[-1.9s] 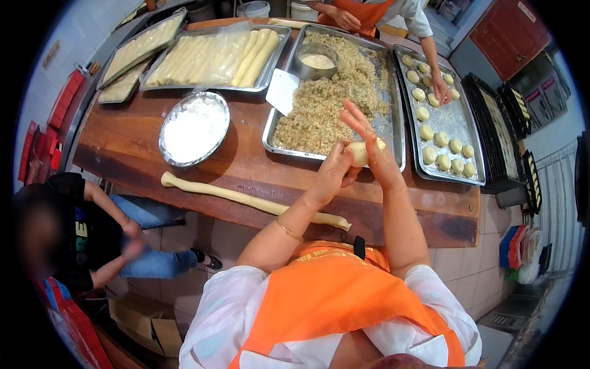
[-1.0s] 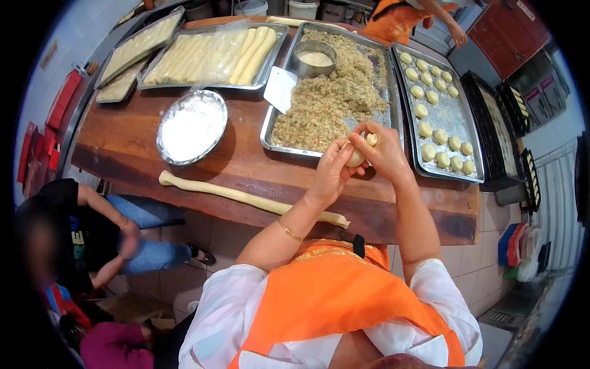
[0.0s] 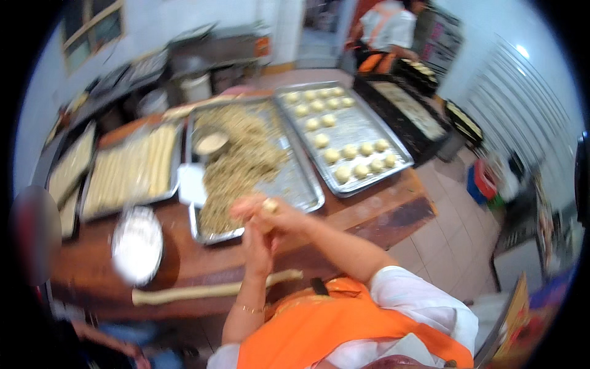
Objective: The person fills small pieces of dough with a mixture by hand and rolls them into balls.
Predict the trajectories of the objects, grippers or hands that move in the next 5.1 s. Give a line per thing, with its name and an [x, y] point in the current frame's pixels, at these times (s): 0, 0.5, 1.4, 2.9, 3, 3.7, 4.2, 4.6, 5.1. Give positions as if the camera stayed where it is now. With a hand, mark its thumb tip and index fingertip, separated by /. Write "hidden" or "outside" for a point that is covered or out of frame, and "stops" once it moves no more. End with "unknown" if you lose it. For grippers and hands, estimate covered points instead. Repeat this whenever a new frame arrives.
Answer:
filled dough ball: [265, 214] [275, 225] [270, 228] [294, 252] [295, 254] hidden hidden [299, 256] [307, 234]
small dough scrap: hidden hidden [284, 212] hidden hidden [321, 245] stops
left hand: [249, 217]/[259, 206] [257, 225]/[276, 219] [253, 219]/[268, 209] [309, 257]/[307, 240] [310, 259]/[308, 242] [308, 235]/[302, 220] [308, 237]/[303, 217] [304, 263]/[298, 235] [288, 226]/[302, 221]
right hand: [255, 214]/[239, 216] [264, 206]/[251, 227] [282, 214]/[284, 209] [305, 245]/[301, 244] [306, 248]/[303, 246] [340, 240]/[337, 233] [341, 239]/[337, 234] [337, 240]/[333, 236] [310, 245]/[300, 220]

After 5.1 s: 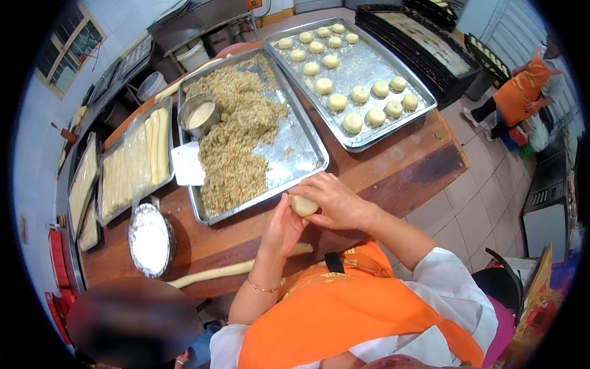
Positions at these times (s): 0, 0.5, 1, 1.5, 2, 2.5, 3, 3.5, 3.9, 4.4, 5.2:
filled dough ball: [304, 204] [352, 77] [345, 78] stops
long dough rope: [238, 268] [238, 268] [235, 275] [236, 265] [236, 262] [221, 267] [233, 261] stops
filled dough ball: hidden hidden hidden hidden hidden [295, 235] [337, 199] [321, 212] [309, 221] hidden hidden
left hand: [285, 196]/[302, 186] [266, 210]/[275, 201] [286, 252]/[278, 233] [288, 255]/[282, 246] [283, 246]/[283, 239] [290, 242]/[286, 232] [325, 218]/[330, 207] [307, 231]/[308, 225] [311, 233]/[314, 228] [337, 214]/[345, 190] [338, 203]/[345, 175]
right hand: [310, 215]/[295, 189] [350, 87]/[350, 70] [352, 103]/[352, 99] [297, 249]/[289, 234] [288, 245]/[288, 236] [295, 227]/[293, 234] [337, 203]/[337, 195] [309, 224]/[309, 218] [317, 226]/[312, 217] [342, 209]/[338, 199] [351, 208]/[345, 200]

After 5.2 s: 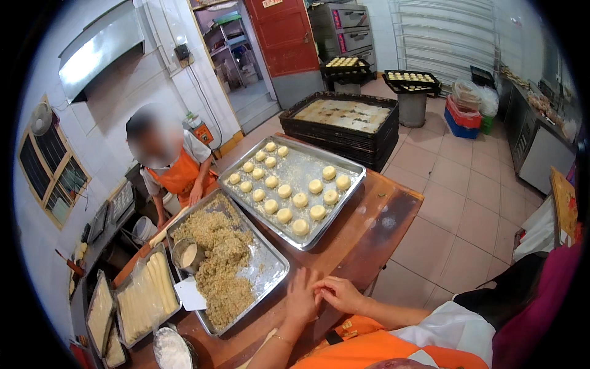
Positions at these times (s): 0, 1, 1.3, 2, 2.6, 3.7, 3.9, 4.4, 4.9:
filled dough ball: hidden [261, 339] [263, 344] [260, 350] [255, 350] [260, 347] [261, 346] [262, 345] [239, 298]
lump of filling: hidden hidden hidden hidden hidden [228, 259] [233, 257] [238, 257] [220, 269]
left hand: [319, 290]/[313, 267] [251, 337]/[256, 329] [254, 343]/[258, 336] [252, 350]/[254, 344] [247, 350]/[250, 344] [255, 341]/[256, 335] [255, 341]/[257, 335] [253, 341]/[256, 333] [226, 296]/[231, 289]
right hand: [322, 290]/[314, 286] [241, 261]/[235, 255] [234, 255]/[229, 249] [227, 316]/[220, 314] [237, 293]/[225, 280] [224, 256]/[234, 266] [226, 256]/[237, 263] [231, 242]/[232, 254] [220, 276]/[216, 267]

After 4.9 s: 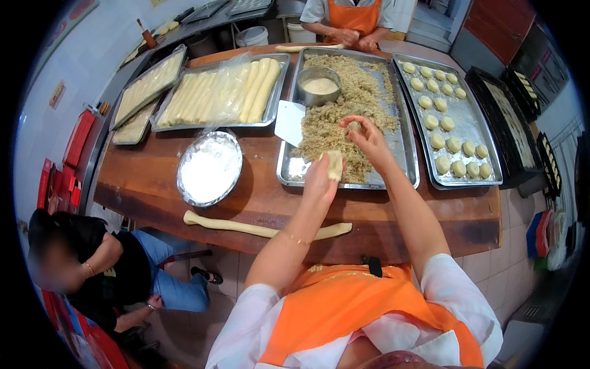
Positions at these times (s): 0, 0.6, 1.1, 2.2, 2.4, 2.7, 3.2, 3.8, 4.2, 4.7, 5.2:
filled dough ball: [334, 165] [340, 162] [336, 160] [334, 160] [338, 160] [335, 162] [334, 144] [343, 162] [352, 163] [361, 163] [368, 175]
lump of filling: [353, 126] [343, 162] [337, 161] [338, 161] [338, 161] [337, 153] [334, 141] hidden hidden hidden hidden
left hand: [323, 153]/[333, 150] [337, 146]/[345, 144] [328, 148]/[334, 143] [318, 144]/[330, 147] [325, 144]/[337, 146] [324, 144]/[332, 151] [316, 136]/[331, 133] [334, 146]/[340, 144] [336, 147]/[354, 145] [344, 159]/[365, 155] [352, 161]/[370, 163]
right hand: [348, 133]/[347, 120] [344, 154]/[343, 145] [340, 164]/[336, 149] [331, 160]/[328, 143] [338, 154]/[332, 137] [334, 164]/[328, 144] [355, 137]/[358, 122] [339, 164]/[332, 136] [336, 177]/[335, 143] [351, 159]/[346, 134] [354, 176]/[346, 162]

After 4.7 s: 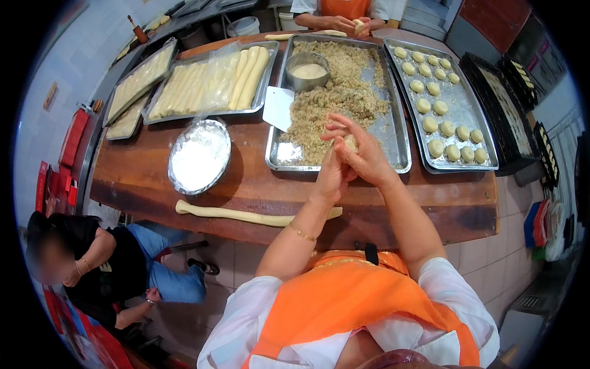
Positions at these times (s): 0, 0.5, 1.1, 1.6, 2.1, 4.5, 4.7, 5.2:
filled dough ball: [348, 145] [356, 157] [361, 169] [362, 173] [363, 176] [376, 206] [378, 217] [373, 218]
left hand: [331, 142]/[353, 138] [340, 143]/[358, 145] [343, 158]/[365, 161] [352, 166]/[367, 165] [356, 168]/[368, 165] [386, 215]/[387, 200] [383, 224]/[386, 209] [394, 192]/[393, 177]
right hand: [337, 141]/[332, 115] [341, 158]/[333, 145] [365, 152]/[340, 148] [376, 149]/[340, 158] [373, 148]/[340, 164] [388, 205]/[387, 199] [393, 212]/[390, 207] [418, 211]/[419, 202]

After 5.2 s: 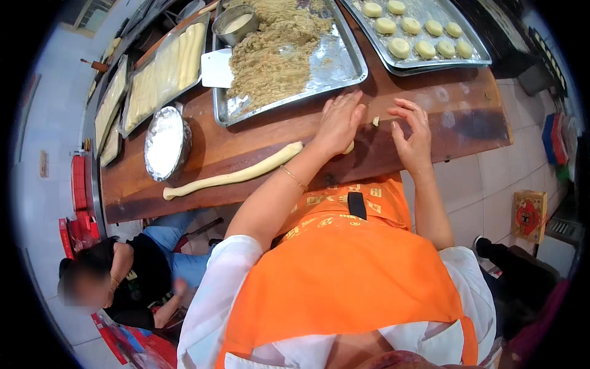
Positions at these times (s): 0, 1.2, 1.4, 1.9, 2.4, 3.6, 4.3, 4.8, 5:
long dough rope: [235, 177] [235, 177] [235, 177] [235, 177] [235, 177] [223, 181] [234, 174] [239, 174] [234, 175]
filled dough ball: [347, 146] [340, 130] [343, 126] [422, 21] [416, 8] stops
left hand: [361, 110]/[358, 94] [344, 132]/[343, 113] [318, 109]/[346, 106] [292, 114]/[315, 111] [272, 106]/[293, 106] [276, 163]/[275, 159] [298, 150]/[300, 136] [299, 156]/[298, 145] [294, 158]/[295, 147]
right hand: [396, 125]/[393, 113] [375, 137]/[372, 121] [346, 138]/[342, 102] [417, 27]/[424, 13] [424, 3]/outside [282, 164]/[288, 156] [305, 150]/[305, 151] [365, 129]/[363, 121] [311, 157]/[307, 151]

